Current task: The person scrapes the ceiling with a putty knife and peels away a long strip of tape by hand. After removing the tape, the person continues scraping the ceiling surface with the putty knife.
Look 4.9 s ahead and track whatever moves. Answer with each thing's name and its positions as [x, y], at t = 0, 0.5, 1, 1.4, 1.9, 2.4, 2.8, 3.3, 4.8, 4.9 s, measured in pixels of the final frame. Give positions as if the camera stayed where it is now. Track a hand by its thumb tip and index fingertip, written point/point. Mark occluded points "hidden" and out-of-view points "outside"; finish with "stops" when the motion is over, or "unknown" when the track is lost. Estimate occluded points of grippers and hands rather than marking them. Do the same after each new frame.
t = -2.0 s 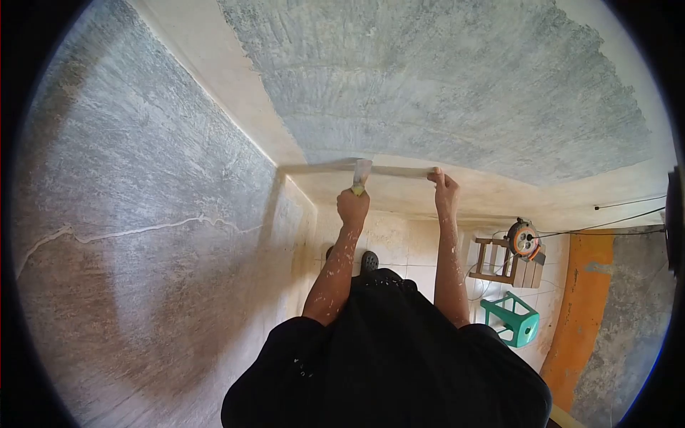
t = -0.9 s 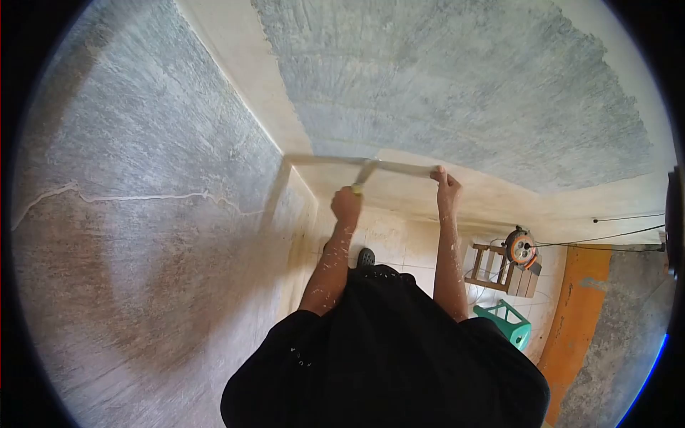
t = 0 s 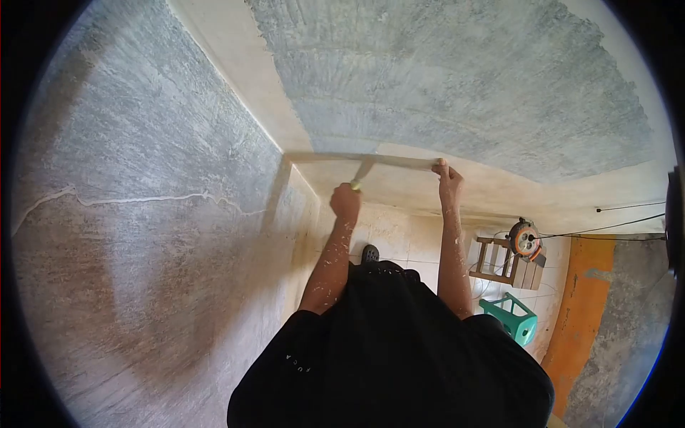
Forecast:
putty knife with yellow-green handle: [360, 175] [370, 175] [377, 172] [384, 165] [377, 171] [366, 181] [370, 177] [379, 171] stops
left hand: [359, 189]/[352, 191] [373, 187]/[368, 193] [380, 183]/[375, 191] [390, 172]/[386, 180] [382, 187]/[378, 195] [372, 191]/[368, 199] [375, 188]/[372, 195] [385, 183]/[381, 192] [387, 186]/[387, 197] [388, 178]/[389, 191]

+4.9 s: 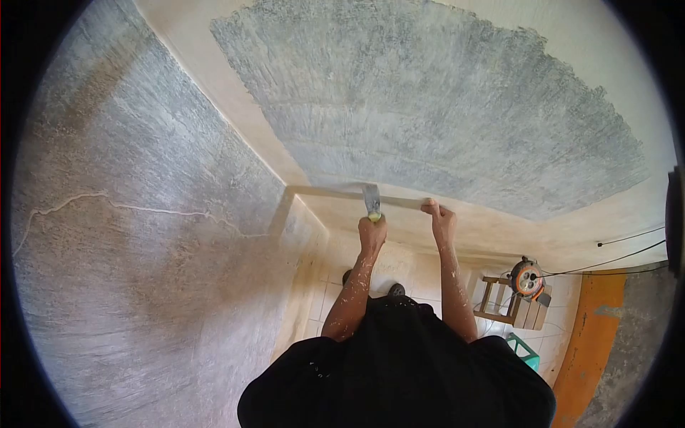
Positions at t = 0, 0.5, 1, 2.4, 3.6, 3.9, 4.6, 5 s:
left hand: [379, 215]/[379, 226] [379, 217]/[375, 223] [382, 210]/[378, 218] [364, 221]/[357, 227] [364, 218]/[360, 225] [363, 220]/[359, 228] [369, 217]/[365, 223] [366, 215]/[363, 223]

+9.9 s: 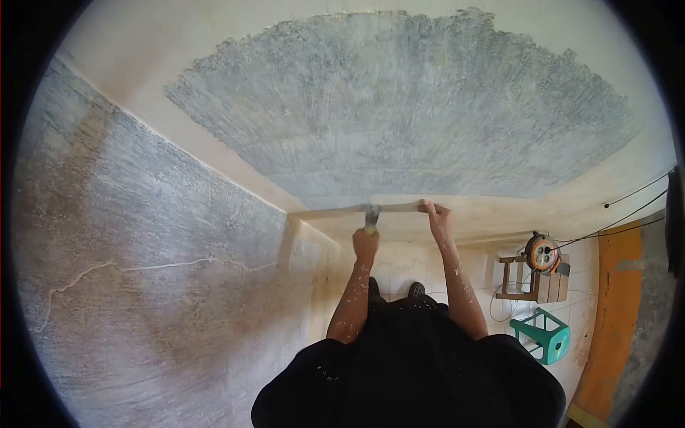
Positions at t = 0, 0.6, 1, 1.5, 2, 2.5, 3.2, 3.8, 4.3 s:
putty knife with yellow-green handle: [371, 220] [373, 222] [375, 225] [381, 225] [386, 224] [397, 217] [381, 227] stops
left hand: [374, 230]/[371, 235] [377, 229]/[372, 235] [379, 239]/[375, 244] [384, 235]/[380, 241] [391, 234]/[387, 240] [402, 221]/[399, 228] [387, 234]/[384, 241] stops
right hand: [426, 199]/[424, 205] [425, 200]/[423, 207] [427, 201]/[425, 208] [445, 201]/[438, 208] [451, 200]/[444, 208] [451, 199]/[446, 206] [451, 203]/[445, 208] stops

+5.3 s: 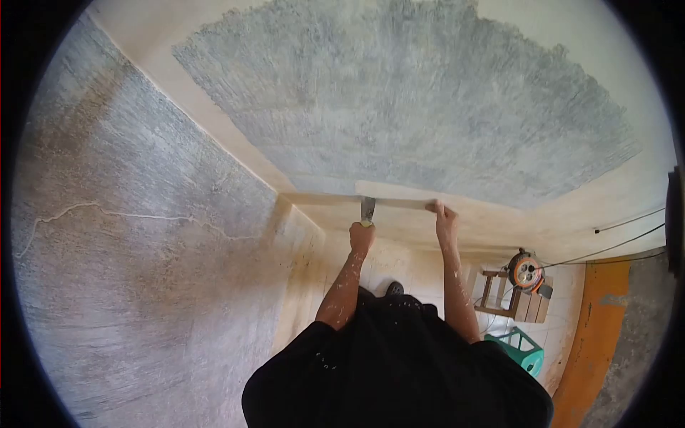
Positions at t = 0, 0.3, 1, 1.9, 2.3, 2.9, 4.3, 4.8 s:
left hand: [371, 225]/[366, 231] [370, 223]/[368, 235] [369, 226]/[353, 215] [264, 149]/[267, 157] [264, 151]/[267, 154] [263, 149]/[267, 154] [309, 129]/[305, 127] [308, 129]/[303, 127]
right hand: [438, 198]/[431, 205] [407, 227]/[409, 220] [350, 225]/[351, 228] [359, 229]/[358, 238] [360, 233]/[360, 242] [364, 223]/[362, 232] [361, 238]/[359, 246] [362, 232]/[362, 240]

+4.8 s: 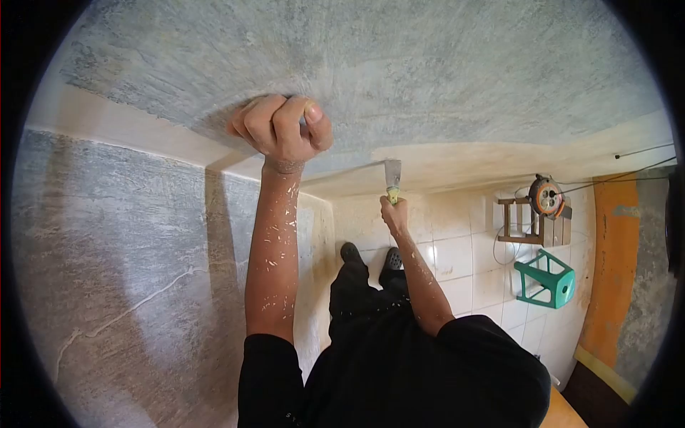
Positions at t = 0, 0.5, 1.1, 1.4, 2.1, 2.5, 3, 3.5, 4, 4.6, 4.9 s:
putty knife with yellow-green handle: [393, 182] [391, 184] [382, 182] [391, 179] [386, 180] [384, 181] [386, 182] [393, 180] [393, 177] [389, 168] [390, 168]
right hand: [384, 200]/[387, 210] [383, 199]/[384, 210] [379, 199]/[384, 208] [386, 199]/[389, 209] [384, 196]/[388, 206] [381, 197]/[384, 207] [382, 200]/[385, 210] [385, 199]/[387, 210] [385, 191]/[388, 202] [382, 187]/[385, 198] [381, 184]/[383, 194]

